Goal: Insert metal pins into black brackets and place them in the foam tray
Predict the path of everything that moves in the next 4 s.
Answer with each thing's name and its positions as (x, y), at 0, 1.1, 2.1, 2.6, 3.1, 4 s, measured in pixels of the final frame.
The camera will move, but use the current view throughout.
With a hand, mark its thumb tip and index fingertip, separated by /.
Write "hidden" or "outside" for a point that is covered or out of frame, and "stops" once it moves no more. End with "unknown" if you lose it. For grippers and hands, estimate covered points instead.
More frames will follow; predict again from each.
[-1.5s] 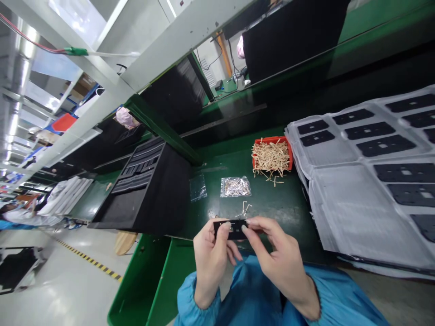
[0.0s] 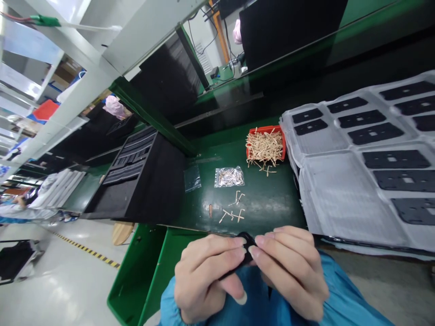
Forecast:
black bracket: (245, 246) (241, 238) (247, 220) (234, 120) (230, 133) (230, 133)
left hand: (251, 295)/(248, 255) (256, 270)/(257, 246) (241, 233)/(251, 232) (239, 130)/(237, 126) (220, 222)/(223, 224) (219, 212)/(217, 223)
right hand: (259, 254)/(252, 261) (258, 251)/(253, 256) (266, 236)/(260, 241) (261, 209)/(258, 212) (256, 210)/(256, 213) (225, 219)/(222, 231)

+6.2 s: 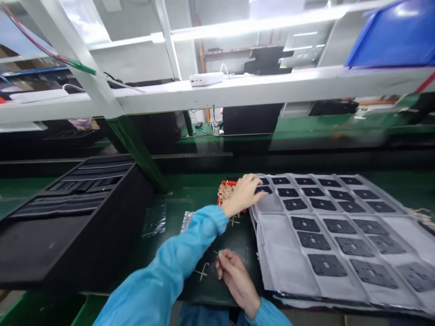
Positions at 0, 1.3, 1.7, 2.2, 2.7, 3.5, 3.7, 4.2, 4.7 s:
black bracket: (264, 189) (205, 276) (206, 280) (206, 282) (204, 284) (205, 290) (206, 293) (210, 298) (204, 297)
left hand: (265, 192)/(259, 186) (212, 279)/(213, 282) (214, 282)/(214, 284) (216, 285)/(216, 288) (211, 284)/(216, 292) (197, 270)/(201, 291) (198, 271)/(201, 296) (211, 290)/(216, 298) (199, 280)/(206, 293)
right hand: (221, 255)/(219, 260) (208, 275)/(214, 283) (210, 278)/(217, 286) (211, 281)/(218, 289) (211, 284)/(218, 292) (216, 288)/(222, 273) (220, 299)/(224, 284) (221, 290)/(224, 275) (227, 291)/(219, 280)

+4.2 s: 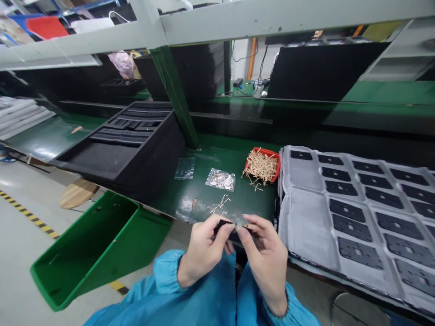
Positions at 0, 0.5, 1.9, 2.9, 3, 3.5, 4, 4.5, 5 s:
black bracket: (231, 229) (223, 223) (245, 254) (243, 138) (244, 139) (242, 137) stops
bent metal pin: (216, 207) (216, 207) (216, 207) (216, 207) (216, 207) (216, 200) (219, 198) (216, 200) (225, 199)
left hand: (232, 225)/(233, 232) (222, 215)/(225, 226) unknown
right hand: (240, 228)/(244, 219) (244, 231)/(240, 221) (251, 264)/(246, 279) (226, 227)/(225, 217) (228, 227)/(225, 221) (233, 221)/(228, 220) (224, 216)/(219, 212) (224, 217)/(216, 213) (227, 214)/(220, 216)

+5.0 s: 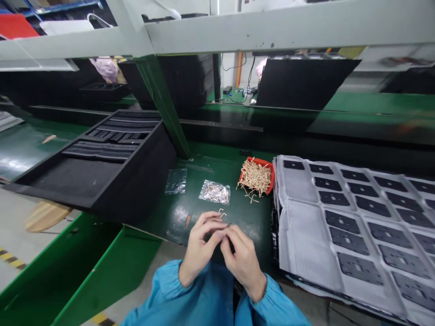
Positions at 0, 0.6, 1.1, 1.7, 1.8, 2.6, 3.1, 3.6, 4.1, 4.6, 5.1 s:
black bracket: (294, 165) (294, 165) (294, 165) (299, 157) (290, 153) (234, 223) (233, 227) (232, 231) (238, 231) (236, 230) (231, 240)
bent metal pin: (225, 229) (248, 191) (247, 212) hidden hidden hidden hidden hidden hidden hidden hidden
left hand: (225, 228)/(226, 229) (213, 190)/(211, 187) (247, 190)/(245, 189) (302, 151)/(298, 146) (289, 152)/(285, 148) (242, 225)/(241, 220) (239, 229)/(243, 222) (233, 222)/(236, 225) (235, 222)/(234, 226) (237, 225)/(232, 216) (235, 234)/(236, 235)
right hand: (225, 235)/(217, 238) (244, 194)/(240, 189) (249, 209)/(243, 213) (245, 219)/(240, 221) (245, 220)/(241, 222) (248, 222)/(245, 225) (248, 224)/(245, 227) (246, 232)/(245, 228) (245, 239)/(259, 215) (245, 245)/(262, 231) (246, 247)/(245, 240)

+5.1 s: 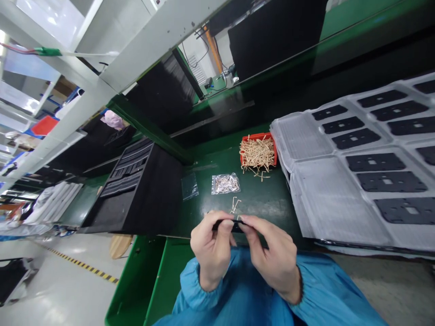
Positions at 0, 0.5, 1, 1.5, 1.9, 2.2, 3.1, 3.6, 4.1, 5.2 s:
black bracket: (233, 225) (239, 247) (244, 238) (244, 235) (245, 224) (228, 141) hidden hidden hidden hidden
bent metal pin: hidden (229, 217) (229, 217) (229, 217) (229, 217) (229, 217) (226, 222) (220, 221) (213, 222) (233, 199)
left hand: (228, 218)/(233, 218) (241, 253)/(256, 255) (247, 249)/(254, 245) (247, 248)/(251, 241) (238, 226)/(245, 227) (231, 140)/(228, 139) (228, 220)/(230, 221) (221, 206)/(232, 210) (218, 214)/(231, 215) (184, 196)/(193, 195)
right hand: (247, 227)/(239, 221) (255, 246)/(259, 241) (261, 239)/(252, 247) (261, 240)/(260, 240) (259, 222)/(251, 229) (256, 222)/(253, 227) (255, 227)/(255, 229) (231, 224)/(233, 226) (220, 223)/(227, 231) (243, 204)/(247, 204)

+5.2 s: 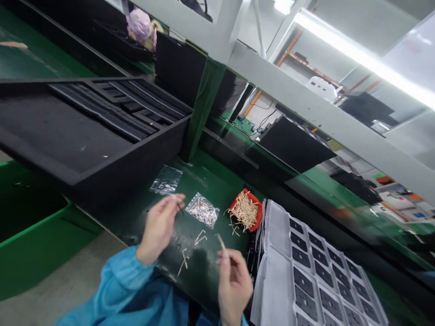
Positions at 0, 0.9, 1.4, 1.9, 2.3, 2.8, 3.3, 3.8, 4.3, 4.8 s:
black bracket: (306, 322) (306, 322) outside (274, 237) (225, 252) (228, 258) (231, 265) (237, 276) (238, 279) (233, 276)
left hand: (181, 201)/(186, 205) (218, 246)/(230, 204) (319, 325)/(317, 299) (283, 246)/(277, 242) (235, 257)/(224, 246) (239, 268)/(233, 256) (238, 274)/(238, 261) (237, 277)/(243, 269) (236, 278)/(242, 280) (235, 263)/(229, 279)

